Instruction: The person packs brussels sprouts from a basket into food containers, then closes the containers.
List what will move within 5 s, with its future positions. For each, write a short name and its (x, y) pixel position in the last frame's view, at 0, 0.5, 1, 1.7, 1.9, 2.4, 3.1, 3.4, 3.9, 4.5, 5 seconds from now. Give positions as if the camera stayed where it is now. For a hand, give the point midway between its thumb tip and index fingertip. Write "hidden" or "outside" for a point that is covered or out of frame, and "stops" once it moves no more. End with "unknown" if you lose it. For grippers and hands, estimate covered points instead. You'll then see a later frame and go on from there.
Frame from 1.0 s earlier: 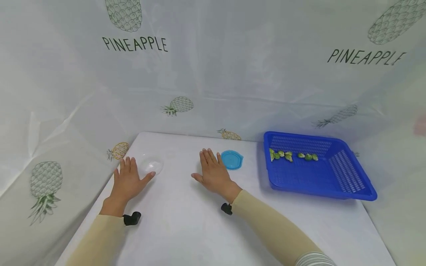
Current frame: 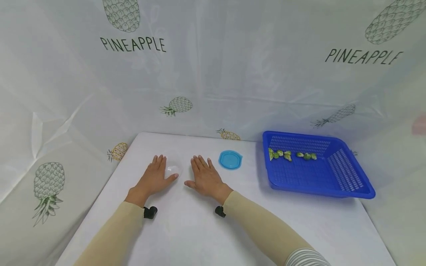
clear plastic food container: (171, 169) (194, 176) (217, 180) (219, 182) stops
left hand: (169, 167) (192, 175) (218, 180) (216, 182) (214, 181) (210, 176) (210, 179) stops
right hand: (188, 172) (197, 177) (221, 183) (227, 185) (228, 185) unknown

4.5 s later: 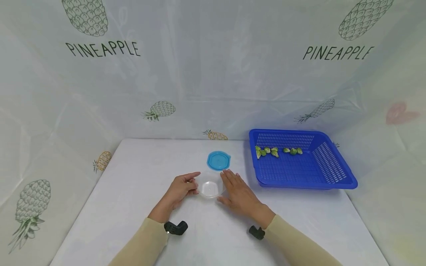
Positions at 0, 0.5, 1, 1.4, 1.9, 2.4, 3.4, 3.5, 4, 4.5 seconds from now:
right hand: (221, 188) (237, 169) (265, 144) (271, 139) (267, 144) (262, 148) (265, 159) (264, 160) (265, 161) (268, 151)

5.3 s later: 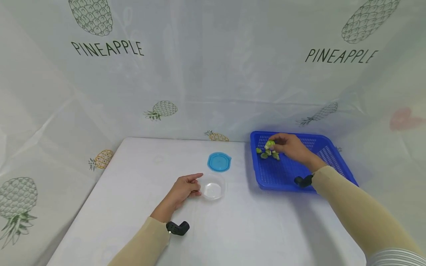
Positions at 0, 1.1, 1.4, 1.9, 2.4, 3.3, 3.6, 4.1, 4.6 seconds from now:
green brussels sprout: (270, 145) (261, 150) (256, 153) (239, 163) (222, 171) (213, 178) (212, 180) (209, 182) (210, 183)
right hand: (272, 144) (264, 149) (259, 152) (241, 163) (223, 173) (213, 179) (212, 181) (209, 183) (209, 185)

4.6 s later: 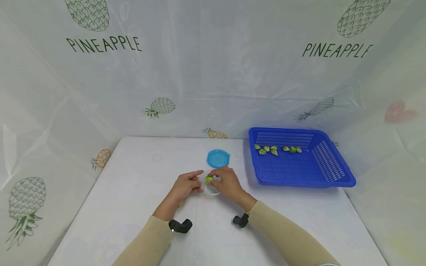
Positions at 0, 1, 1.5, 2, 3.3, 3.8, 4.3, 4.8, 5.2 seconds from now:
green brussels sprout: (209, 180) (214, 182) stops
right hand: (208, 182) (210, 178) (213, 174) (217, 170) (242, 150) (262, 136) (268, 138) (270, 143) (274, 149)

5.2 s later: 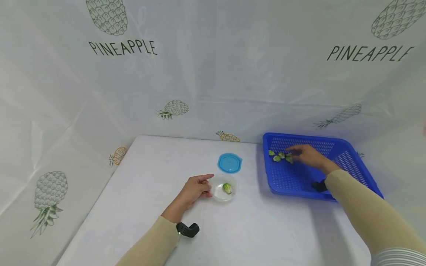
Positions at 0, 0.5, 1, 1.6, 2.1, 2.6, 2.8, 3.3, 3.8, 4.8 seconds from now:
green brussels sprout: (289, 159) (288, 161) (287, 162) (286, 161) (285, 151) (284, 149) (283, 149) (280, 152) (274, 155) (252, 168)
right hand: (291, 156) (291, 160) (289, 164) (288, 163) (287, 151) (287, 149) (286, 149) (283, 152) (277, 158) (254, 170)

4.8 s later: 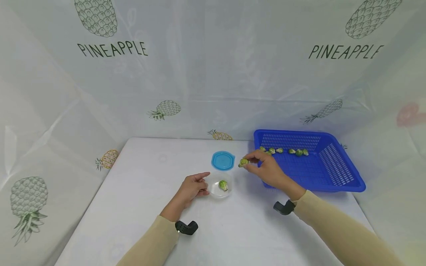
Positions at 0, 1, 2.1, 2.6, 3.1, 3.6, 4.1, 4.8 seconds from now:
green brussels sprout: (244, 163) (226, 175) (217, 179) stops
right hand: (245, 165) (226, 177) (218, 182) (219, 181) (220, 178) (222, 175) (224, 170) (241, 157)

